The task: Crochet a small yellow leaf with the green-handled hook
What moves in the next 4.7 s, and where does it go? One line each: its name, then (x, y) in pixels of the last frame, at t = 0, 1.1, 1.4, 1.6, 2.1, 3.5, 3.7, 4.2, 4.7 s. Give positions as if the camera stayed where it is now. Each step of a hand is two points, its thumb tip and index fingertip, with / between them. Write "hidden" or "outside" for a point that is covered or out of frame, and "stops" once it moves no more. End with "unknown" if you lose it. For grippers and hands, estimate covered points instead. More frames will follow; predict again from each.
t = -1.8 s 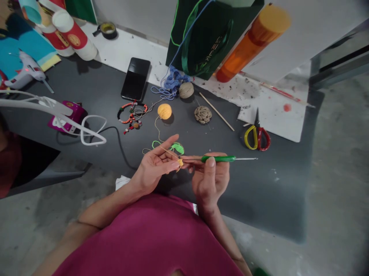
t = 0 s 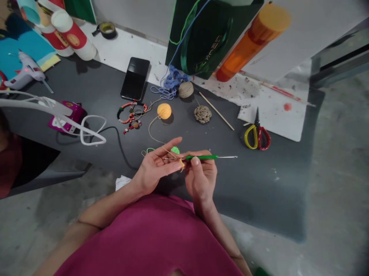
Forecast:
green-handled crochet hook: (202, 158) (209, 152) (209, 152) (210, 153) (212, 154) (216, 155) (216, 156) (219, 158) (220, 162)
small yellow crochet leaf: (182, 163) (180, 162) (178, 161) (178, 161) (175, 161) stops
left hand: (183, 165)/(181, 140) (179, 157)/(178, 135) (182, 164)/(179, 137) (181, 163)/(180, 137) (181, 162)/(179, 138) (179, 159)/(178, 139) stops
right hand: (192, 158)/(191, 157) (202, 152)/(198, 153) (204, 153)/(200, 153) (203, 153)/(200, 153) (205, 153)/(201, 154) (208, 155)/(204, 155) (207, 156)/(203, 157) (209, 158)/(206, 160) (208, 161)/(206, 162)

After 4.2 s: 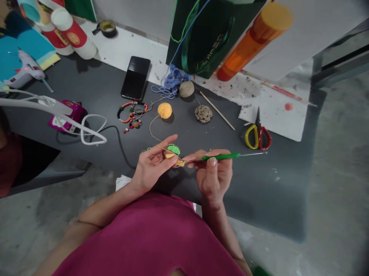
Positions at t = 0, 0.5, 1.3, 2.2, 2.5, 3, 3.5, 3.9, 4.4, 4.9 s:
green-handled crochet hook: (220, 157) (221, 161) (220, 162) (205, 179) (201, 173) (193, 177) (218, 168) (205, 160) (196, 173) (218, 162)
left hand: (181, 158)/(180, 137) (180, 158)/(177, 136) (179, 157)/(176, 137) (174, 155)/(171, 134) (179, 156)/(171, 129) (181, 159)/(168, 127) (180, 160)/(176, 131) (184, 164)/(181, 136) (182, 160)/(179, 136) (180, 161)/(177, 134)
right hand: (210, 157)/(207, 159) (209, 160)/(207, 161) (207, 160)/(205, 160) (191, 172)/(190, 164) (187, 164)/(186, 162) (180, 163)/(178, 161) (203, 165)/(200, 161) (195, 158)/(193, 156) (184, 163)/(183, 162) (204, 160)/(201, 159)

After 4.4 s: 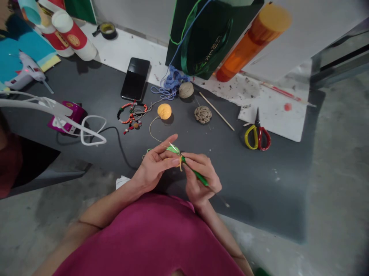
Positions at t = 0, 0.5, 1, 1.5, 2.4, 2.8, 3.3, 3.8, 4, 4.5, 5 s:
green-handled crochet hook: (196, 173) (218, 162) (203, 161) (201, 167) (206, 160) (203, 160) (203, 165) (202, 189) (203, 203) (223, 201) (255, 197)
small yellow crochet leaf: (180, 160) (178, 162) (180, 163) (180, 163) (175, 162) (181, 161) (181, 166) (180, 178) (181, 185) (193, 196) (214, 170)
left hand: (181, 160)/(179, 137) (180, 162)/(177, 135) (183, 166)/(181, 139) (182, 163)/(178, 137) (183, 160)/(175, 131) (183, 160)/(177, 134) (179, 162)/(176, 141) (187, 181)/(171, 141) (187, 192)/(178, 151) (200, 204)/(194, 156) (229, 174)/(216, 120)
right hand: (184, 164)/(183, 163) (204, 160)/(201, 159) (195, 159)/(194, 159) (188, 163)/(188, 162) (194, 160)/(193, 158) (187, 157)/(190, 157) (188, 165)/(193, 163) (185, 181)/(186, 182) (188, 192)/(192, 196) (204, 198)/(208, 196) (229, 176)/(243, 182)

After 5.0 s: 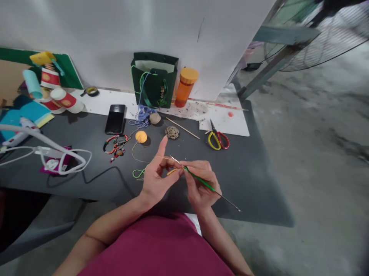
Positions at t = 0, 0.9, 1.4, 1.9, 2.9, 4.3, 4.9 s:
green-handled crochet hook: (199, 179) (188, 155) (191, 148) (193, 150) (191, 163) (174, 169) (190, 152)
small yellow crochet leaf: (175, 170) (172, 159) (169, 161) (167, 163) (166, 160) (159, 159) (163, 161)
left hand: (184, 170)/(168, 136) (172, 160)/(164, 136) (167, 160)/(166, 141) (164, 159)/(163, 142) (165, 157)/(161, 141) (164, 157)/(155, 138) (163, 158)/(158, 141)
right hand: (185, 171)/(187, 171) (179, 154)/(182, 156) (183, 151)/(183, 151) (182, 154)/(183, 154) (177, 162)/(174, 157) (166, 161)/(162, 161) (182, 154)/(181, 155)

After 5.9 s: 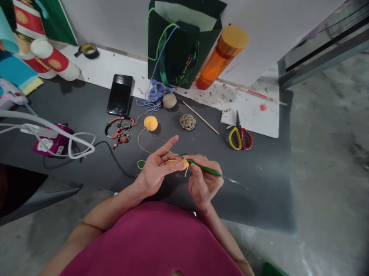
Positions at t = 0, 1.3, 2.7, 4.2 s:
green-handled crochet hook: (205, 169) (203, 172) (217, 162) (212, 158)
left hand: (185, 164)/(179, 137) (182, 162)/(179, 139) (183, 164)/(181, 142) (186, 165)/(184, 144)
right hand: (191, 164)/(192, 163) (186, 167)/(187, 164) (209, 160)/(204, 162) (206, 157)/(199, 159)

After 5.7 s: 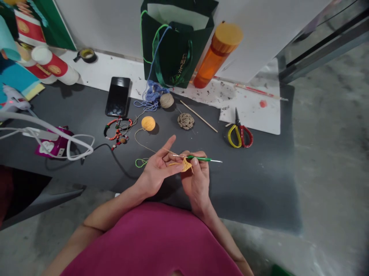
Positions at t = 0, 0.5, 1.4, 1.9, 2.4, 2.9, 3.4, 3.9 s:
green-handled crochet hook: (198, 159) (198, 171) (211, 156) (218, 163) (217, 165) (217, 163) (201, 172) (209, 155)
left hand: (184, 167)/(176, 137) (183, 165)/(175, 137) (179, 166)/(177, 142) (179, 165)/(174, 141) (177, 161)/(171, 140) (179, 164)/(172, 136) (182, 166)/(174, 137) (182, 166)/(177, 140)
right hand: (190, 157)/(189, 158) (184, 163)/(187, 163) (204, 157)/(201, 157) (203, 163)/(201, 162) (200, 164)/(198, 162) (200, 162)/(199, 160) (188, 164)/(191, 164) (201, 156)/(201, 156)

